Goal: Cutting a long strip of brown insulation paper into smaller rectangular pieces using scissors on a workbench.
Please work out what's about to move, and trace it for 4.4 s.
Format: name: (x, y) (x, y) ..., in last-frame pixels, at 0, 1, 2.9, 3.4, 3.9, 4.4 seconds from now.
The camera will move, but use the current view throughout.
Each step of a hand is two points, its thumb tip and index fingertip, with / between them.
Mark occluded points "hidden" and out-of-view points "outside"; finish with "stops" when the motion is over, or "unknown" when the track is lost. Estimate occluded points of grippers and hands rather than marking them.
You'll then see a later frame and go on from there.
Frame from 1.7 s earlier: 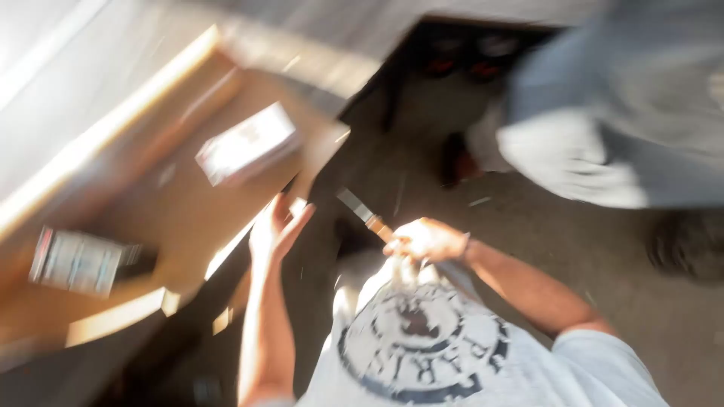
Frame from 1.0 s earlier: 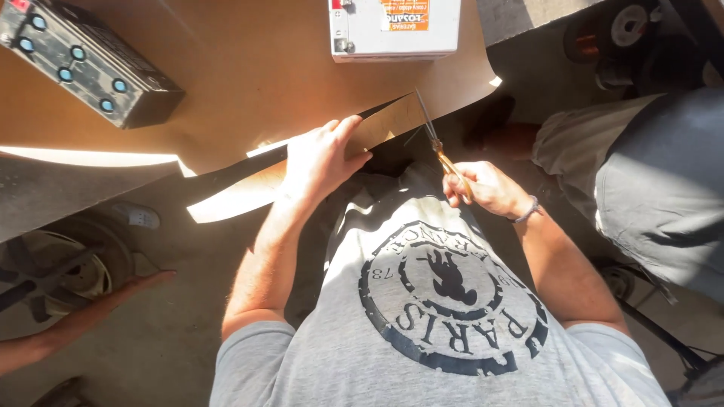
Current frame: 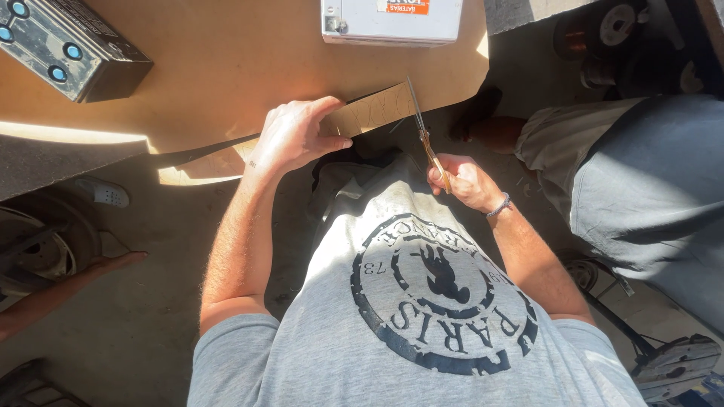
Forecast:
scissors with copper-colored handles: (423, 133) (426, 128) hidden hidden hidden outside
long brown paper strip: (288, 144) (295, 137) hidden (677, 157) outside outside

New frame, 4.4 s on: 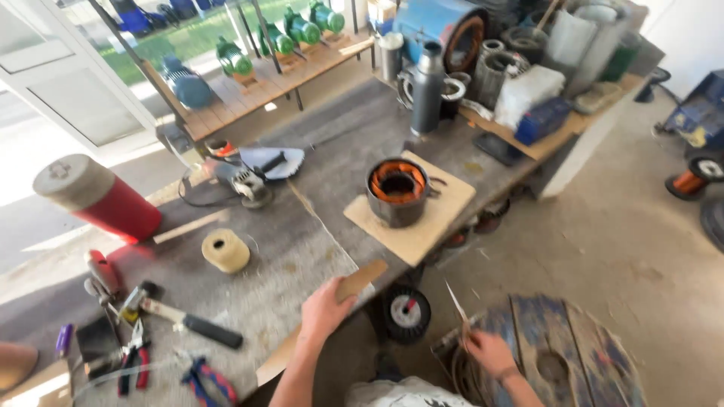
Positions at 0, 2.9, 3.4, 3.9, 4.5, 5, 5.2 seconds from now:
scissors with copper-colored handles: (465, 321) (448, 179) (461, 161) (435, 181) (416, 192) (420, 184) (440, 185)
long brown paper strip: (320, 320) hidden hidden (408, 226) (368, 259) stops
right hand: (460, 342)/(468, 346) (450, 195)/(452, 198) (453, 181)/(450, 174) (438, 194)/(430, 188) (410, 203)/(415, 200) (423, 202)/(421, 203) (454, 195)/(452, 188)

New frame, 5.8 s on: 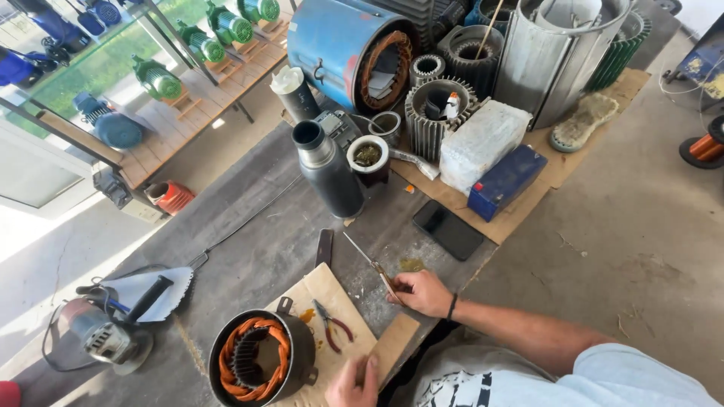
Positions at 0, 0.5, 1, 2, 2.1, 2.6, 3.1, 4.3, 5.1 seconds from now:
scissors with copper-colored handles: (377, 268) (402, 241) (411, 243) (410, 230) (419, 222) (418, 235) (430, 293) (424, 294) (421, 295)
long brown paper strip: (379, 362) (347, 339) (351, 345) (350, 304) (349, 298) (350, 344) (361, 339) (362, 349) (361, 342)
left hand: (375, 359)/(371, 363) (364, 300)/(360, 302) (370, 306)/(364, 306) (419, 312)/(400, 287) (419, 312)/(393, 286) (395, 287)/(408, 291) (399, 290)/(410, 295) (396, 287)/(407, 290) (392, 286)/(408, 296)
right hand: (385, 299)/(390, 296) (403, 274)/(404, 269) (421, 276)/(420, 269) (410, 262)/(411, 261) (415, 253)/(419, 254) (421, 268)/(423, 269) (450, 330)/(445, 314) (448, 327)/(444, 322) (441, 320)/(443, 325)

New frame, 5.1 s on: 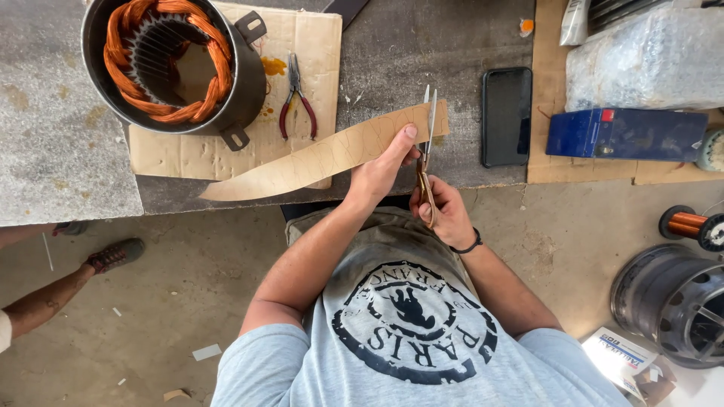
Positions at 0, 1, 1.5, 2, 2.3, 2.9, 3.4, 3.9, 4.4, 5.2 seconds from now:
scissors with copper-colored handles: (423, 161) (457, 112) (436, 176) (557, 128) (530, 102) (525, 108) (453, 136) (435, 170) (427, 165) (428, 166)
long brown paper strip: (326, 156) (322, 154) (329, 144) (329, 153) (331, 155) (330, 151) (329, 154) (329, 142) (328, 147) (326, 150)
small brown paper piece: hidden (480, 105) (480, 105) (487, 131) (485, 97) (482, 56) stops
left hand: (413, 132)/(416, 157) (417, 152)/(414, 162) (401, 131)/(408, 146) (406, 139)/(409, 151) (410, 144)/(410, 152) (408, 143)/(410, 156) (405, 139)/(406, 154) (408, 125)/(411, 139) (407, 136)/(419, 149) (409, 137)/(422, 150)
right hand: (420, 202)/(412, 201) (423, 156)/(433, 152) (425, 219)/(423, 210) (505, 163)/(501, 132) (489, 131)/(478, 104) (477, 140)/(469, 117) (436, 180)/(441, 179) (425, 211)/(429, 208) (419, 208)/(419, 204) (419, 212)/(419, 208)

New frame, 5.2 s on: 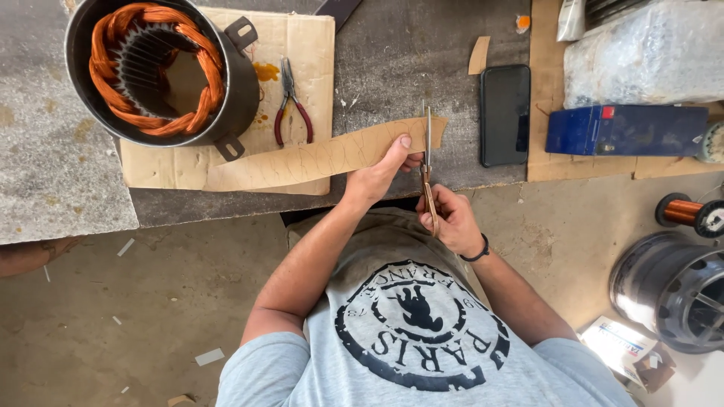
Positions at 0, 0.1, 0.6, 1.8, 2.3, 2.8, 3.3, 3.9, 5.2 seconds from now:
scissors with copper-colored handles: (427, 170) (425, 169) (425, 172) (416, 176) (416, 170) (415, 170) (412, 167) (410, 165) (469, 67)
long brown paper strip: (322, 157) (319, 155) (317, 157) (317, 155) (302, 169) (302, 173) (314, 160) (313, 162) (331, 162)
small brown paper piece: hidden hidden hidden (445, 91) (445, 91) (445, 91) (445, 91) (445, 91) (472, 82)
left hand: (407, 142)/(420, 154) (406, 143)/(419, 154) (406, 145)/(415, 159) (400, 134)/(407, 160) (397, 138)/(407, 159) (398, 140)/(408, 153) (397, 137)/(408, 150) (397, 134)/(409, 152) (404, 152)/(404, 173)
right hand: (419, 217)/(418, 212) (418, 218)/(418, 213) (418, 218)/(420, 214) (410, 220)/(411, 216) (412, 215)/(412, 210) (412, 217)/(410, 213) (410, 212)/(406, 211) (406, 207)/(403, 209) (438, 108)/(432, 107)

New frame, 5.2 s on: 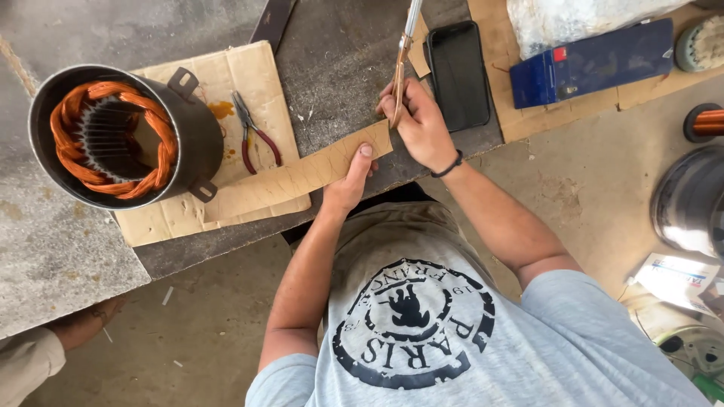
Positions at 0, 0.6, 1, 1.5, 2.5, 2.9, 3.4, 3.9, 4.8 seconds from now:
scissors with copper-colored handles: (404, 47) (437, 92) (428, 23) (433, 6) (434, 0) (431, 13) (448, 2) outside (412, 143)
small brown paper piece: (417, 59) (438, 24) stops
small brown paper piece: hidden (422, 87) (405, 59) hidden hidden hidden hidden hidden (422, 29)
right hand: (385, 95)/(381, 96) (411, 140)/(405, 134) (395, 77)/(386, 78) (406, 58)/(392, 66) (402, 51)/(388, 56) (404, 66)/(385, 67) (429, 53)/(398, 52) (416, 42)/(386, 42) (410, 188)/(421, 186)

